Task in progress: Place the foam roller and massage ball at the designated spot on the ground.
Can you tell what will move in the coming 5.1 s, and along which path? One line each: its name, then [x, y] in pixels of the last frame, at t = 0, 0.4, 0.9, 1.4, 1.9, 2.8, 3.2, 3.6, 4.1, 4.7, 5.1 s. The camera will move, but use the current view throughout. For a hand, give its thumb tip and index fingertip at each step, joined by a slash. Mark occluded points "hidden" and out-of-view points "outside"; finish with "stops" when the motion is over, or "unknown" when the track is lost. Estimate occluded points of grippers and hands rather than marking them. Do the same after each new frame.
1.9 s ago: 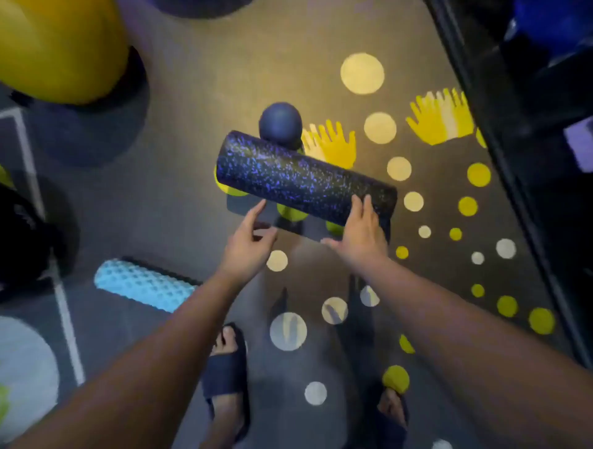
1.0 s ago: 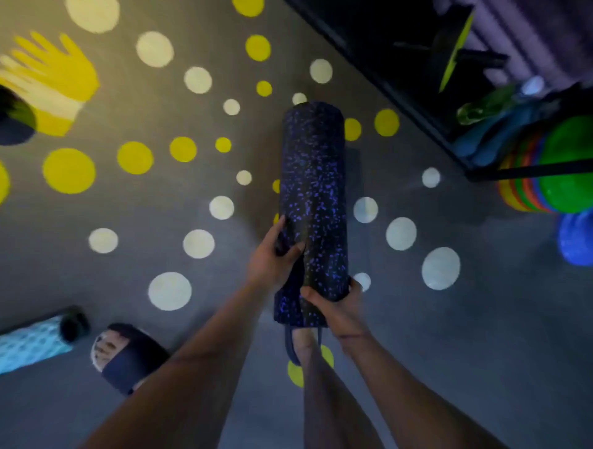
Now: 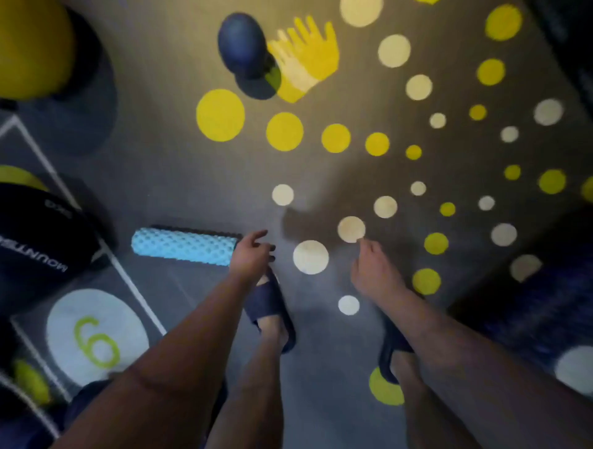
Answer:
light blue textured foam roller: [185, 246] [197, 246] [218, 196] [214, 121] [324, 41] [452, 284] [503, 291] [475, 316] stops
black foam roller with blue speckles: hidden [118, 403] [118, 403] [118, 403] [118, 403] [118, 403] [118, 403] [118, 403] [118, 403] [157, 386] [176, 402]
black foam roller with blue speckles: hidden outside outside outside outside outside outside outside outside outside [112, 448]
left hand: [266, 248]/[268, 236] [211, 230]/[191, 256] [202, 196]/[180, 198] [230, 100]/[196, 95] outside [459, 244]/[491, 218] outside [392, 368]/[403, 343] outside outside outside
right hand: [357, 263]/[362, 247] [260, 233]/[266, 221] [290, 181]/[298, 164] [249, 73]/[237, 45] outside [566, 284]/[520, 311] outside [464, 406]/[463, 397] [187, 426]/[204, 407] [162, 446]/[151, 391] outside/[161, 440]

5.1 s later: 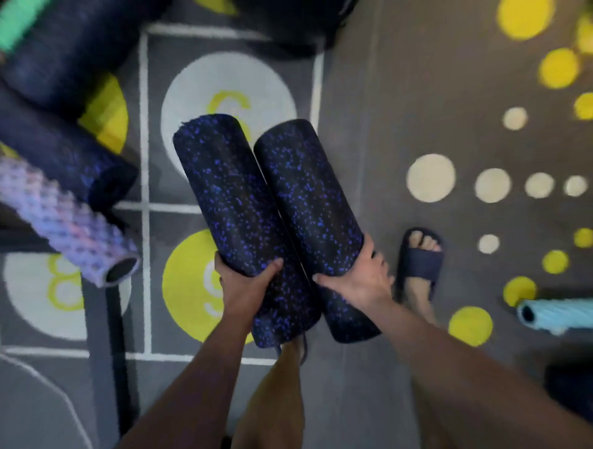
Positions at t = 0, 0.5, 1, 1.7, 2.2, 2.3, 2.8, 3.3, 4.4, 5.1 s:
black foam roller with blue speckles: [320, 227] [592, 270] outside outside stops
black foam roller with blue speckles: [246, 227] [459, 203] [587, 217] outside stops
black 3 kg medicine ball: [292, 18] [292, 18] [292, 18] [292, 18] [292, 18] [292, 18] [292, 18] outside outside outside
left hand: [282, 263]/[227, 248] outside/[550, 184] outside outside/[591, 209] outside outside outside outside outside outside
right hand: [311, 280]/[366, 235] outside outside outside [376, 14]/[389, 27] outside outside outside outside outside

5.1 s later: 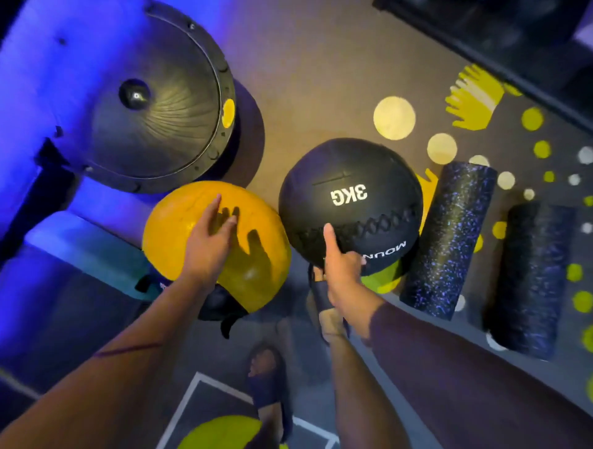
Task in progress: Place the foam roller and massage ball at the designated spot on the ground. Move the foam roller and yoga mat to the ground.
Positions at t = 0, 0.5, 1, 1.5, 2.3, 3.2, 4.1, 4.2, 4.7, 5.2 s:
black foam roller with blue speckles: outside outside outside outside outside [63, 418] outside outside [502, 261] [502, 261]
black 3 kg medicine ball: [350, 208] [346, 90] outside outside outside outside outside outside outside hidden
yellow medicine ball: [216, 248] [229, 255] [415, 107] stops
left hand: [235, 216]/[219, 196] [201, 233]/[190, 262] [284, 216]/[278, 208] [144, 387]/[133, 370] outside outside unknown
right hand: [330, 225]/[352, 255] [333, 142]/[338, 122] [341, 264]/[340, 242] [252, 269]/[259, 244] outside outside unknown

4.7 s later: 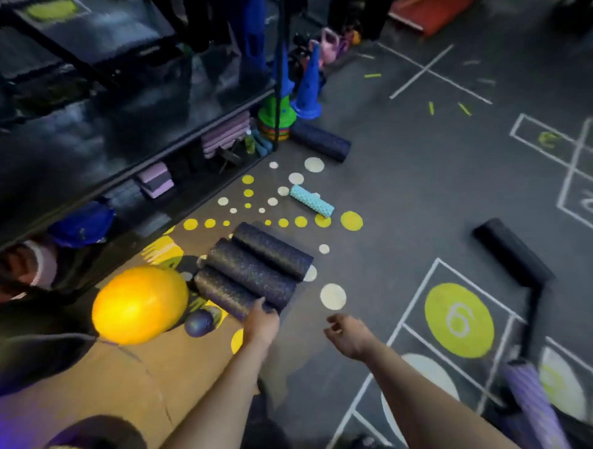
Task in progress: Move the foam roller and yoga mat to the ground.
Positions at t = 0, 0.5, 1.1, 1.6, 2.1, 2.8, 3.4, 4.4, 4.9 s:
black foam roller with blue speckles: hidden outside outside outside outside outside [409, 388] [268, 299] [287, 288]
smooth green foam roller: outside outside outside outside outside outside [431, 443] [272, 272] [268, 236]
left hand: [274, 311]/[272, 300] [482, 385]/[493, 377] outside outside outside outside/[474, 448] [445, 411]/[414, 383] [274, 314]/[269, 307] [303, 317]/[301, 310]
right hand: [325, 331]/[329, 324] outside/[531, 438] outside outside outside outside [449, 434]/[457, 441] [293, 285]/[293, 268] [346, 327]/[345, 315]

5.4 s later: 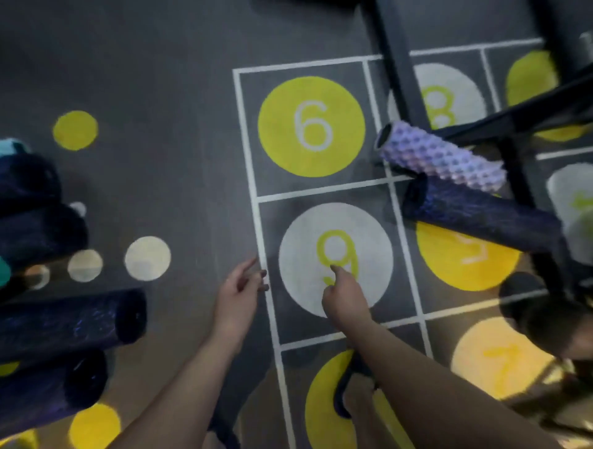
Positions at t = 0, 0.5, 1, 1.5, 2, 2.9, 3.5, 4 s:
black foam roller with blue speckles: [482, 215] [482, 215] [482, 218] [477, 225] [472, 244] [87, 270] outside outside
lilac knobbly foam roller: [441, 157] [441, 157] [444, 158] [418, 185] [327, 246] [14, 397] [27, 361] [27, 361]
left hand: [255, 276]/[258, 258] [456, 218]/[448, 206] [431, 191]/[445, 148] [424, 197]/[424, 161] [387, 234]/[339, 230] outside outside unknown
right hand: [333, 288]/[334, 265] [507, 269]/[515, 259] [481, 194]/[471, 232] [482, 193]/[485, 234] [534, 234]/[542, 216] outside outside unknown

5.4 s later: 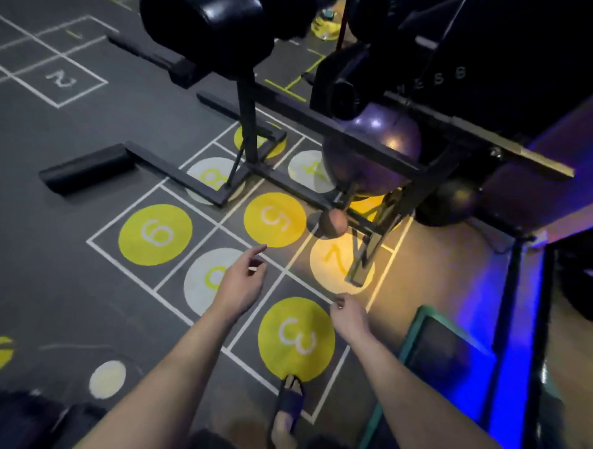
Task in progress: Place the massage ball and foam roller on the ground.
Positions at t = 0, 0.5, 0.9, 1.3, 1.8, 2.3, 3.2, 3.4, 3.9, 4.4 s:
small purple and black ball: [333, 223] [333, 223] [333, 223] [319, 223] [232, 241] stops
smooth black foam roller: [88, 169] [88, 169] [88, 169] [88, 169] [88, 169] [88, 169] [87, 165] [99, 175] [24, 176] outside
left hand: [264, 263]/[267, 247] [282, 232]/[285, 225] [294, 233]/[294, 227] [296, 252]/[295, 245] [230, 277]/[225, 270] [117, 305]/[114, 299] [10, 178]/[2, 178] [34, 180]/[27, 182] outside outside
right hand: [335, 305]/[334, 298] [321, 252]/[321, 251] [322, 232]/[328, 222] [304, 236]/[309, 229] [270, 240]/[271, 241] [147, 256]/[148, 256] [53, 171]/[47, 151] [70, 174]/[56, 158] outside outside

